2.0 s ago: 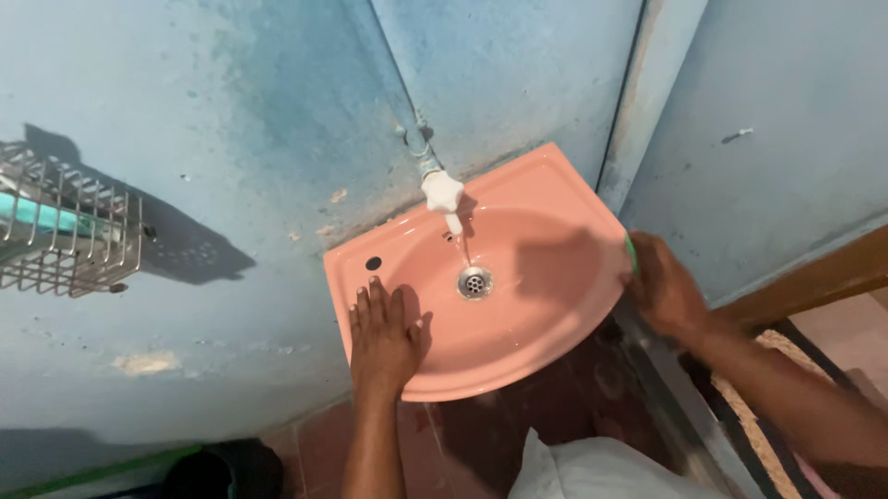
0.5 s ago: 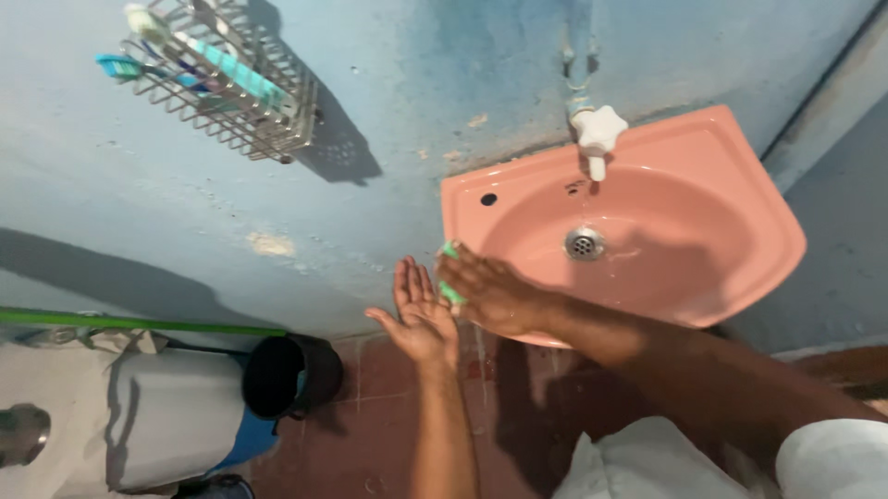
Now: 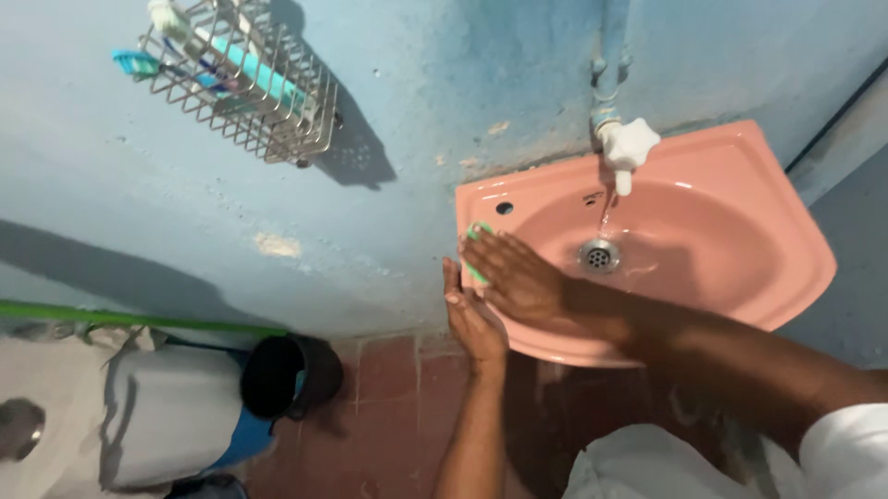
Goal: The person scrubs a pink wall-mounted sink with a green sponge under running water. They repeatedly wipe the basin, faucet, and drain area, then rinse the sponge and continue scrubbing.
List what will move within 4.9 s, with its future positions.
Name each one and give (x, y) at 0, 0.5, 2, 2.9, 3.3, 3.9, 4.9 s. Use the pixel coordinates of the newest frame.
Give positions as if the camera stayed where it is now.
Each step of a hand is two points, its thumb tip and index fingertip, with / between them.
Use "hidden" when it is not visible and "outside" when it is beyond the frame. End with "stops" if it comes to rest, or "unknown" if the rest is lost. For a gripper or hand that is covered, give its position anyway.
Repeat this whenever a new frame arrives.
green sponge: (479, 255) (547, 178) (486, 207) (613, 232) (614, 226) (512, 188) (559, 214)
left hand: (446, 295)/(448, 260) (473, 289)/(448, 263) (481, 276)/(466, 253) (483, 276)/(467, 254) (483, 276)/(468, 254) (471, 282)/(452, 255) (537, 235)/(540, 201)
right hand: (484, 293)/(464, 247) (555, 226)/(529, 192) (482, 255)/(470, 218) (626, 187)/(600, 194) (629, 185)/(608, 196) (515, 231)/(500, 206) (576, 215)/(563, 190)

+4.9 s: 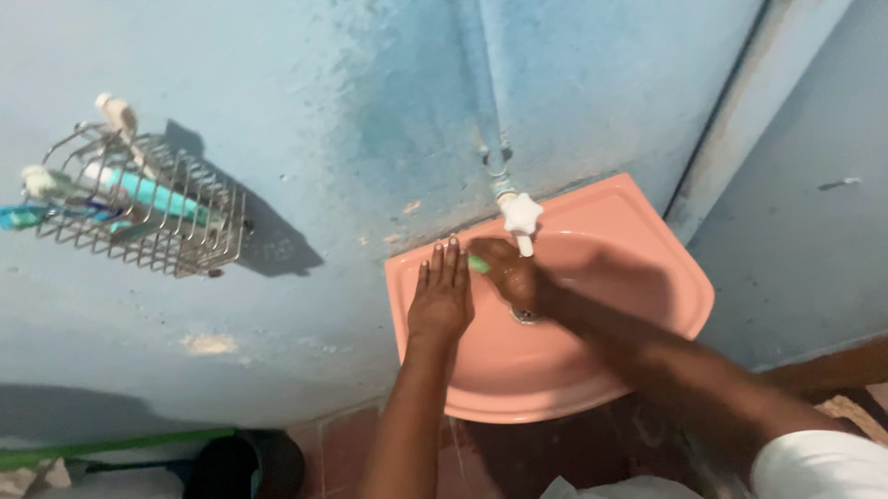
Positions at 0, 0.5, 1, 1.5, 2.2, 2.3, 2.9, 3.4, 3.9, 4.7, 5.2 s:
green sponge: (479, 263) (571, 210) (574, 238) (552, 238) (569, 277) (570, 273) (491, 300) (497, 276) (503, 305) (512, 351) (495, 360)
left hand: (463, 285)/(462, 252) (475, 274)/(470, 250) (520, 236)/(535, 229) (496, 246)/(506, 235) (468, 294)/(463, 258) (468, 296)/(464, 257) (469, 302)/(461, 258) (464, 297)/(458, 259) stops
right hand: (494, 262)/(479, 241) (557, 241)/(545, 226) (531, 268)/(511, 238) (527, 273)/(517, 267) (566, 321)/(559, 313) (573, 316)/(566, 309) (506, 314)/(504, 308) (520, 282)/(503, 278) (537, 285)/(532, 280) (535, 348)/(499, 356) (517, 359)/(488, 363)

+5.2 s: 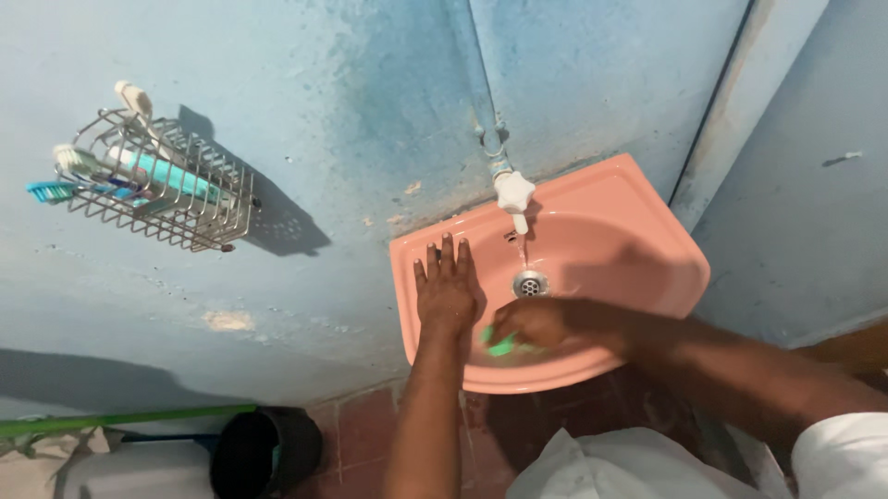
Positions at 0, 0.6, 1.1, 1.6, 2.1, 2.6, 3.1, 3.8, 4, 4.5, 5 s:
green sponge: (499, 341) (485, 300) (541, 291) (602, 283) (598, 281) (560, 317) (568, 312) (559, 231) (503, 222) (539, 224) (485, 265)
left hand: (467, 281)/(460, 240) (477, 274)/(462, 237) (471, 275)/(464, 236) (483, 284)/(467, 244) (504, 336)/(499, 341) (502, 321)/(501, 307) (510, 323)/(505, 311) (504, 329)/(504, 318) (504, 325)/(503, 313) (502, 329)/(501, 319) (492, 328)/(494, 330)
right hand: (522, 341)/(493, 344) (493, 305)/(482, 303) (574, 293)/(571, 288) (606, 309)/(595, 304) (588, 326)/(597, 315) (557, 351)/(547, 338) (578, 335)/(570, 318) (580, 288)/(544, 245) (531, 262)/(494, 233) (548, 269)/(516, 238) (504, 309)/(471, 287)

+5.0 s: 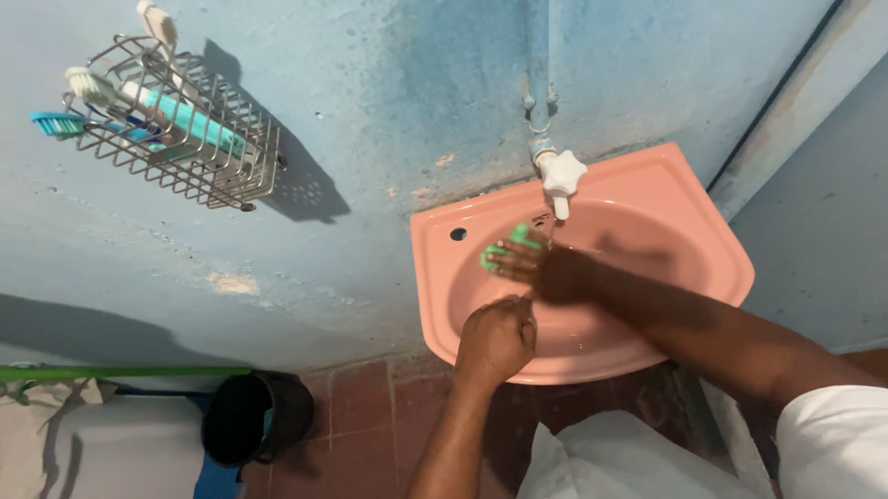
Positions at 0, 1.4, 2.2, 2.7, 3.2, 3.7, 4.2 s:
green sponge: (509, 249) (476, 309) (442, 300) (457, 248) (444, 288) (444, 317) (690, 278)
left hand: (524, 319)/(525, 321) (413, 343)/(394, 296) (413, 348)/(394, 293) (402, 350)/(388, 300) (356, 331)/(395, 287) (369, 323)/(403, 280) (466, 294)/(453, 278)
right hand: (528, 297)/(494, 272) (470, 334)/(461, 313) (451, 349)/(438, 298) (446, 308)/(436, 254) (443, 346)/(428, 294) (456, 390)/(435, 331) (655, 367)/(646, 289)

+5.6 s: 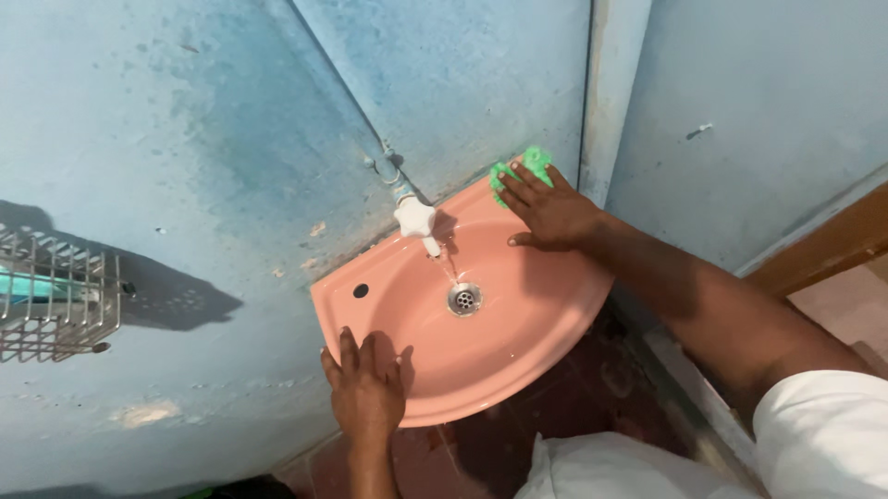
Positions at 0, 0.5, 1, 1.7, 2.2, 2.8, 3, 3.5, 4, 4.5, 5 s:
green sponge: (519, 175) (470, 211) (459, 212) (533, 181) (431, 244) (425, 256) (478, 224) (491, 212) (436, 266) (380, 291) (360, 301)
left hand: (396, 362)/(370, 333) (395, 363)/(370, 335) (397, 364)/(374, 337) (401, 358)/(373, 335) (410, 349)/(361, 313) (405, 344)/(361, 312) (402, 321)/(397, 308) (443, 240)/(453, 245) (394, 251)/(406, 243) (347, 313)/(342, 291) (293, 346)/(305, 318)
right hand: (515, 244)/(499, 190) (486, 244)/(467, 222) (456, 288)/(445, 242) (503, 244)/(507, 178) (438, 303)/(415, 247) (442, 274)/(416, 253) (492, 250)/(460, 230) (503, 236)/(472, 212) (439, 310)/(424, 302) (387, 337)/(364, 304) (366, 349)/(342, 310)

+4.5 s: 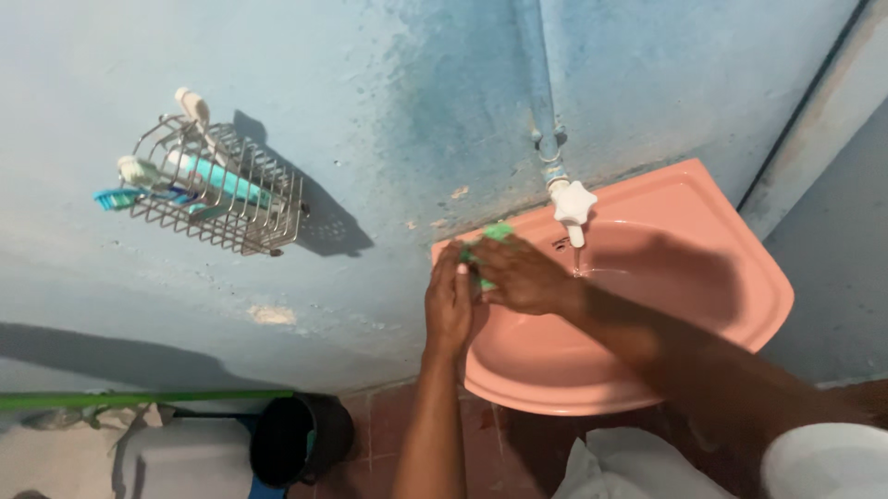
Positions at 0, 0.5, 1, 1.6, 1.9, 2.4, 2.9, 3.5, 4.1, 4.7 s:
green sponge: (490, 254) (471, 258) (457, 265) (451, 267) (454, 321) (510, 223) (501, 226) (676, 179) (723, 234) (661, 337)
left hand: (461, 267)/(459, 244) (405, 284)/(414, 260) (375, 299)/(403, 268) (377, 320)/(412, 286) (376, 327)/(410, 290) (439, 296)/(429, 280) (471, 300)/(452, 276) (480, 308)/(458, 274) (477, 305)/(459, 275) (475, 301)/(460, 273)
right hand: (487, 300)/(472, 262) (467, 306)/(452, 262) (450, 324)/(437, 272) (447, 308)/(431, 267) (468, 366)/(437, 320) (500, 279)/(488, 226) (491, 282)/(486, 227) (634, 229)/(652, 170) (701, 275)/(708, 223) (652, 402)/(646, 333)

